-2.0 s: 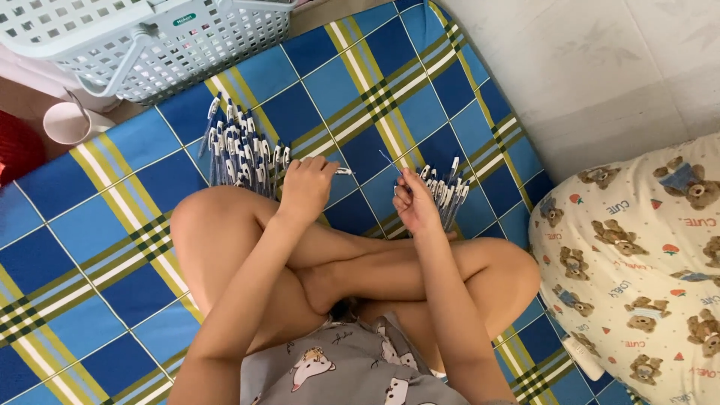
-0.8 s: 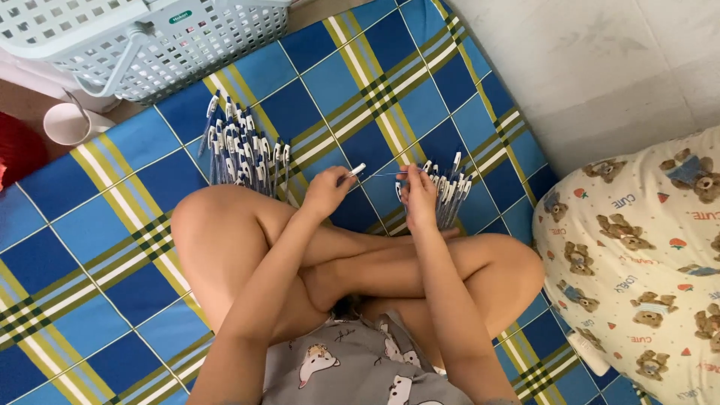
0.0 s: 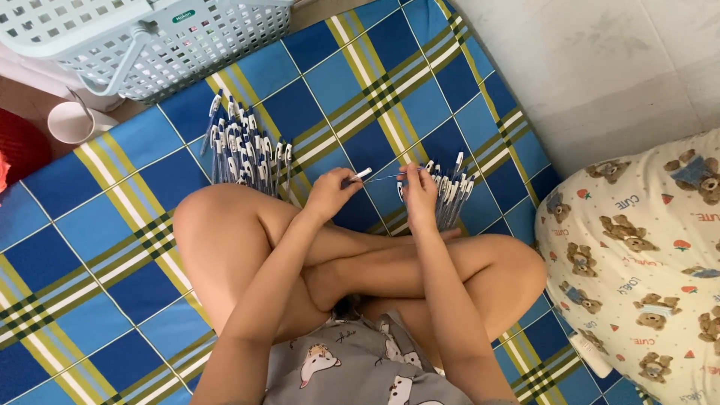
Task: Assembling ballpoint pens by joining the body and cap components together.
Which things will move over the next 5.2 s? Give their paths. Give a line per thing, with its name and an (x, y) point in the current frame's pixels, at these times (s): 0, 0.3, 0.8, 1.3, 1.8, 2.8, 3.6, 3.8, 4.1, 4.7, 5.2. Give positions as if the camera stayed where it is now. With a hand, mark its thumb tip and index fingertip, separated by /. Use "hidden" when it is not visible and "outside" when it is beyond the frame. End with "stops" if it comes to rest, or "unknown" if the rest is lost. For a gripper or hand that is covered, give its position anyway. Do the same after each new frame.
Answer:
blue and white ballpoint pen: (352, 179) (354, 181) (362, 175) (362, 173) (361, 161) (352, 158) (354, 168) (354, 170) (357, 175) (431, 155) (448, 160)
blue and white ballpoint pen: (288, 169) (288, 169) (288, 169) (288, 169) (288, 169) (288, 169) (288, 169) (288, 169) (288, 169) (288, 169) (277, 144)
thin ink refill: (385, 178) (381, 181) (396, 168) (398, 162) (400, 150) (394, 143) (377, 159) (375, 162) hidden hidden hidden
left hand: (362, 183)/(357, 185) (364, 185)/(359, 186) (370, 175)/(372, 171) (369, 171)/(374, 167) (367, 162)/(370, 157) (356, 166)/(365, 156) (357, 176)/(363, 166) (358, 179)/(363, 170) (359, 182)/(364, 172) (317, 163)/(311, 151) (303, 162)/(297, 152)
right hand: (413, 163)/(400, 170) (401, 164)/(389, 172) (421, 155)/(415, 156) (423, 148)/(419, 146) (430, 136)/(423, 132) (404, 145)/(392, 138) (382, 154)/(386, 143) (383, 157)/(381, 150) (372, 166)/(375, 170) (422, 156)/(427, 145) (453, 157)/(464, 151)

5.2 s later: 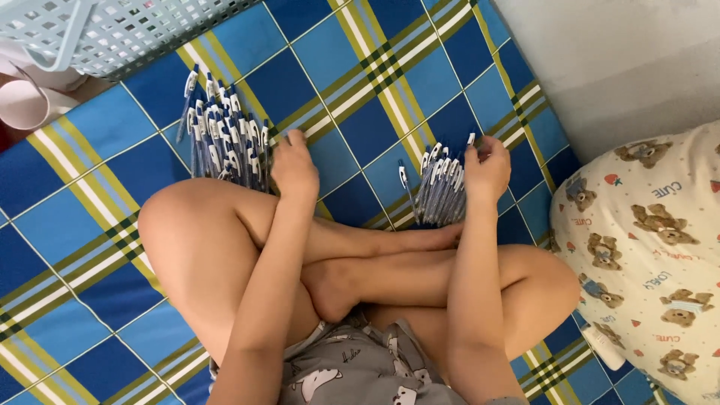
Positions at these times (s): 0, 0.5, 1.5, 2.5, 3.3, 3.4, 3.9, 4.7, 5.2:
blue and white ballpoint pen: (279, 146) (365, 174) (366, 177) (328, 136) (353, 157) (354, 157) (356, 163) stops
thin ink refill: hidden hidden hidden (390, 131) (402, 145) (401, 147) (396, 151) (386, 151) hidden
left hand: (304, 155)/(298, 144) (366, 185)/(371, 170) (371, 160)/(369, 169) (327, 135)/(334, 122) (355, 157)/(365, 143) (355, 158)/(366, 144) (356, 163)/(369, 150) stops
right hand: (473, 147)/(485, 140) (378, 157)/(377, 161) (380, 167)/(373, 175) (409, 142)/(411, 145) (433, 131)/(424, 147) (429, 132)/(420, 150) (419, 136)/(414, 153) (411, 143)/(406, 142) (394, 149)/(396, 146)

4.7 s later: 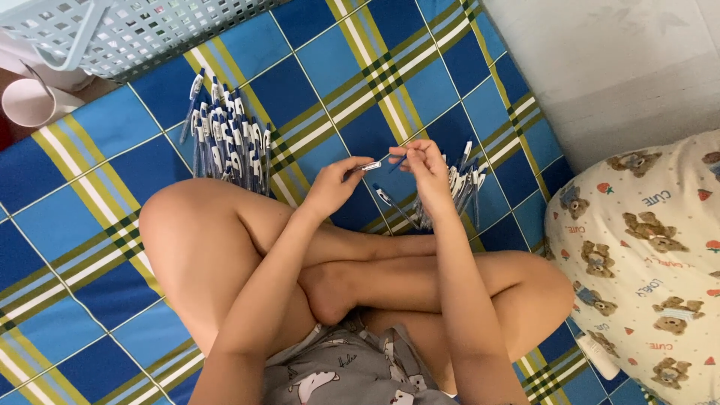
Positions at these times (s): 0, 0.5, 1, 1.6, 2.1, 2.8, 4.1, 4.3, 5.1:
blue and white ballpoint pen: (361, 169) (362, 168) (367, 171) (432, 155) (489, 204) stops
blue and white ballpoint pen: (268, 158) (268, 158) (268, 158) (268, 158) (268, 158) (268, 146) (365, 189) (363, 186) (368, 176)
blue and white ballpoint pen: (393, 205) (393, 205) (393, 205) (393, 205) (393, 205) (477, 182) (485, 207) stops
left hand: (361, 172)/(374, 160) (362, 171)/(373, 158) (364, 174)/(376, 162) (371, 181)/(367, 163) (313, 164)/(292, 145) (296, 159)/(285, 149) (368, 185)/(371, 176) (363, 180)/(369, 174) (357, 164)/(355, 168)
right hand: (411, 150)/(406, 149) (395, 156)/(396, 153) (385, 165)/(387, 161) (417, 154)/(425, 135) (408, 178)/(411, 174) (466, 177)/(480, 172) (421, 147)/(411, 146) (413, 156)/(402, 158) (377, 168)/(363, 176)

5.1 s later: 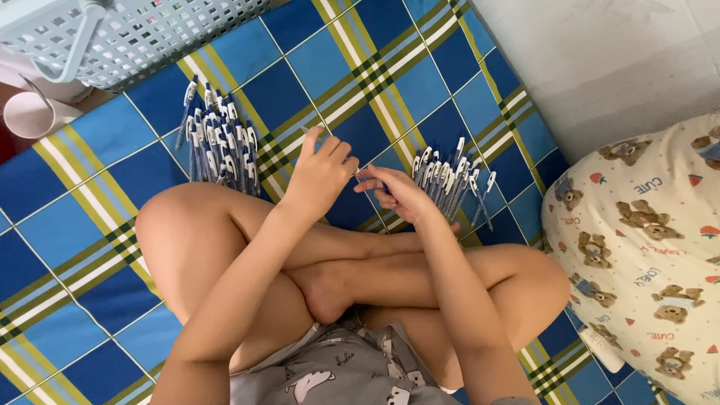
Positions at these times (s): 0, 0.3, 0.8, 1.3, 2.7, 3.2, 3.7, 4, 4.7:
blue and white ballpoint pen: (344, 164) (316, 143) (322, 176) (322, 174) (337, 182) (339, 188) (339, 201) (336, 203) (343, 177)
thin ink refill: hidden (361, 166) (378, 150) (378, 148) (376, 165) hidden hidden hidden hidden
left hand: (349, 161)/(347, 165) (338, 149)/(339, 153) (328, 158)/(341, 155) (335, 159)/(343, 155) (356, 184)/(360, 174) (359, 190)/(364, 179) (369, 203)/(372, 190) (369, 198)/(371, 185) (363, 184)/(363, 171)
right hand: (369, 164)/(357, 173) (375, 170)/(370, 169) (396, 156)/(394, 149) (401, 150)/(398, 145) (397, 148)/(386, 142) (375, 162)/(377, 157) (370, 162)/(374, 161) (371, 160)/(372, 157) (358, 172)/(362, 167)

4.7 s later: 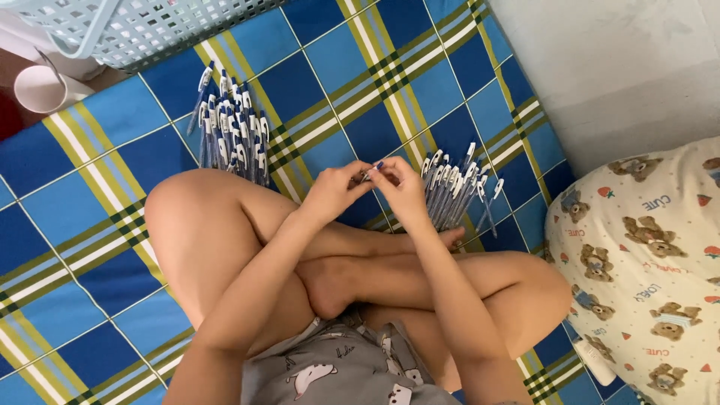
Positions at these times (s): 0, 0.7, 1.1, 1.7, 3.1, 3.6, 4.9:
blue and white ballpoint pen: (367, 174) (474, 179) hidden hidden hidden hidden hidden
blue and white ballpoint pen: hidden hidden (238, 156) (290, 137) (343, 156) (329, 142) (351, 173)
thin ink refill: hidden hidden hidden hidden hidden (374, 165) (393, 160)
left hand: (374, 183)/(374, 170) (291, 204)/(283, 199) (252, 166)/(250, 170) (300, 156)/(293, 159) (363, 168)/(360, 169) (352, 144)/(346, 151) (354, 175)/(365, 162)
right hand: (369, 171)/(373, 167) (471, 176)/(483, 172) (442, 179)/(443, 187) (420, 168)/(420, 168) (382, 172)/(375, 169) (388, 169)/(383, 164) (420, 148)/(420, 141)

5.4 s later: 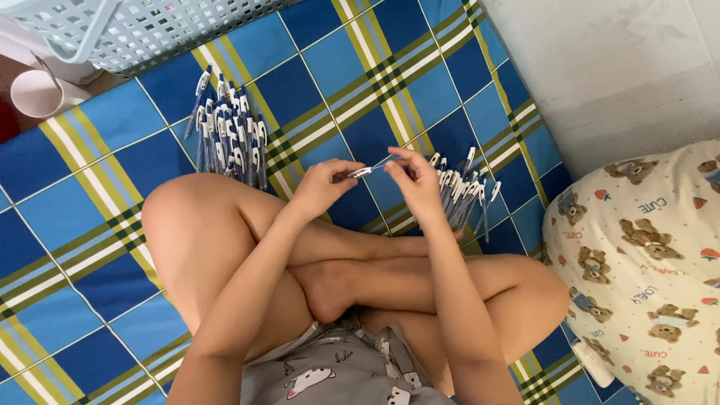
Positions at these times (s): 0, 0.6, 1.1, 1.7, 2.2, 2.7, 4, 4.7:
blue and white ballpoint pen: (350, 175) (357, 183) (359, 183) (437, 160) (472, 172) hidden hidden hidden
blue and white ballpoint pen: hidden hidden hidden hidden (217, 126) (343, 157) (340, 136) (331, 159)
thin ink refill: hidden hidden hidden hidden hidden hidden (377, 166) (397, 149)
left hand: (355, 180)/(365, 165) (360, 189)/(370, 175) (363, 190)/(372, 175) (283, 142)/(278, 134) (247, 135)/(226, 129) (350, 159)/(354, 145) (354, 146)/(355, 151) (337, 143)/(345, 145)
right hand: (388, 163)/(389, 149) (396, 161)/(395, 157) (372, 172)/(380, 175) (430, 158)/(432, 141) (472, 167)/(487, 156) (387, 162)/(383, 156) (388, 167)/(380, 164) (419, 152)/(411, 149)

